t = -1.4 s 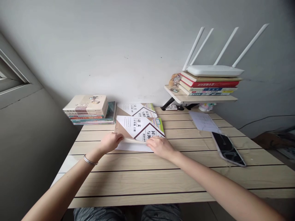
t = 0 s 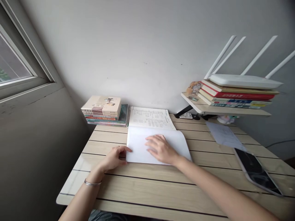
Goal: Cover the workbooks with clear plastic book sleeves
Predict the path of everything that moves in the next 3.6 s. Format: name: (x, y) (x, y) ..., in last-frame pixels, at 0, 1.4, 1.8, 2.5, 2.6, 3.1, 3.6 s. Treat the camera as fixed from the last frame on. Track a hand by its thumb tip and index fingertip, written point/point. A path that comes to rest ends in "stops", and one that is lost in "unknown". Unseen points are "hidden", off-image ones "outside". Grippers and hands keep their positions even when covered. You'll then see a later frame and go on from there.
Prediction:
Chinese workbook in clear plastic sleeve: (153, 130) (155, 135) stops
left hand: (125, 163)/(130, 153) (129, 165)/(129, 161) (131, 164)/(130, 158) (128, 162)/(127, 152) (128, 162)/(127, 152) (129, 162)/(128, 157) (129, 161)/(128, 155)
right hand: (148, 149)/(145, 146) (189, 171)/(184, 172) (146, 174)/(141, 173) (131, 166)/(129, 168) (131, 166)/(129, 169) (135, 168)/(133, 173) (131, 165)/(129, 167)

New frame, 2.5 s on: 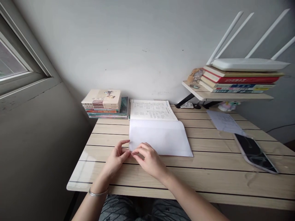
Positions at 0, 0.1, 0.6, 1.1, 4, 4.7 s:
clear adhesive backing strip: hidden hidden (133, 151) (132, 148) (230, 127) (180, 131)
left hand: (131, 150)/(130, 142) (131, 150)/(129, 142) (132, 150)/(131, 146) (132, 149)/(131, 144) (131, 152)/(131, 150) (170, 139)/(164, 143)
right hand: (135, 154)/(133, 156) (135, 154)/(133, 157) (138, 155)/(136, 160) (134, 153)/(133, 155) (222, 124)/(222, 124) (175, 127)/(174, 128)

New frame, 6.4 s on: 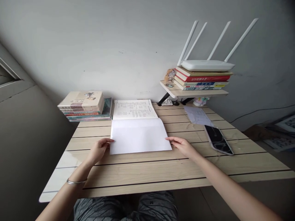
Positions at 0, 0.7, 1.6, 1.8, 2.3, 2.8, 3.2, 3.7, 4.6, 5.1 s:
left hand: (111, 144)/(113, 142) (108, 152)/(115, 150) (113, 155)/(112, 158) (113, 155)/(113, 158) (114, 154)/(113, 158) (114, 153)/(113, 159) (113, 153)/(113, 156) (116, 156)/(122, 159) (138, 172)/(128, 153) (146, 176)/(138, 152)
right hand: (171, 142)/(165, 139) (167, 152)/(164, 149) (167, 150)/(167, 153) (166, 149)/(167, 153) (166, 148)/(167, 152) (165, 147)/(167, 152) (165, 148)/(168, 152) (169, 149)/(167, 148) (166, 150)/(161, 152) (168, 151)/(162, 152)

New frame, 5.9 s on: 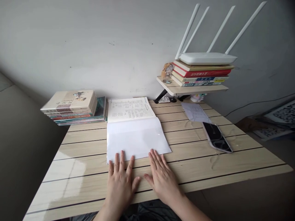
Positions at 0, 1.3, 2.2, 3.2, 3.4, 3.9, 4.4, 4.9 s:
Chinese workbook in clear plastic sleeve: (134, 125) (133, 125) (133, 125) (130, 105) (131, 109) (129, 110) (145, 94) (134, 141)
left hand: (135, 174)/(133, 156) (112, 175)/(111, 160) (114, 165)/(116, 157) (120, 112)/(121, 104) (127, 125)/(126, 114) (127, 122)/(130, 116) (121, 100)/(121, 100) (116, 135)/(114, 135)
right hand: (144, 174)/(148, 153) (157, 165)/(162, 150) (167, 143)/(168, 136) (153, 94)/(154, 95) (148, 105)/(151, 104) (149, 111)/(152, 110) (168, 101)/(155, 101) (148, 126)/(147, 125)

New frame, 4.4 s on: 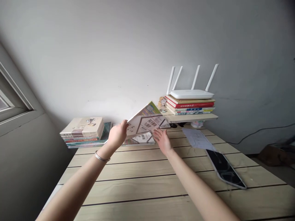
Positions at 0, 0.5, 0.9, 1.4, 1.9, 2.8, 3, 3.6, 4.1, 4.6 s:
Chinese workbook in clear plastic sleeve: (145, 122) (136, 167) (132, 184) (134, 176) (136, 188) (139, 191) stops
left hand: (125, 127)/(126, 127) (119, 159)/(118, 159) (116, 175)/(115, 168) (118, 169)/(115, 165) (114, 174)/(109, 168) (126, 185)/(123, 168) (126, 185)/(123, 168) (126, 184)/(123, 168) (126, 184)/(122, 168) (129, 165)/(128, 154)
right hand: (166, 128)/(155, 127) (148, 151)/(148, 150) (148, 160)/(147, 160) (150, 160)/(151, 145) (152, 172)/(153, 167) (152, 158)/(154, 156) (149, 150)/(151, 151) (148, 149)/(148, 149) (148, 145)/(148, 149) (136, 158)/(138, 150)

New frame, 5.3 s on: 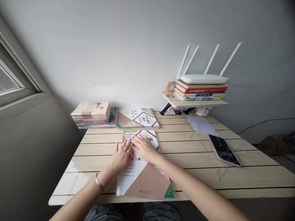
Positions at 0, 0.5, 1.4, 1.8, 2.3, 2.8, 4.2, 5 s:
Chinese workbook in clear plastic sleeve: (143, 163) (147, 167) (144, 131) (143, 132) (143, 132) (140, 133) (144, 139) (144, 140)
left hand: (129, 153)/(132, 144) (128, 149)/(126, 147) (131, 144)/(133, 142) (129, 150)/(131, 149) (128, 149)/(129, 148) (123, 141)/(122, 141) (125, 158)/(126, 159) (123, 159)/(122, 161)
right hand: (134, 147)/(132, 138) (158, 152)/(159, 145) (153, 133)/(153, 131) (142, 151)/(141, 150) (165, 149)/(162, 148) (166, 138)/(165, 135) (134, 153)/(133, 150) (171, 157)/(169, 156)

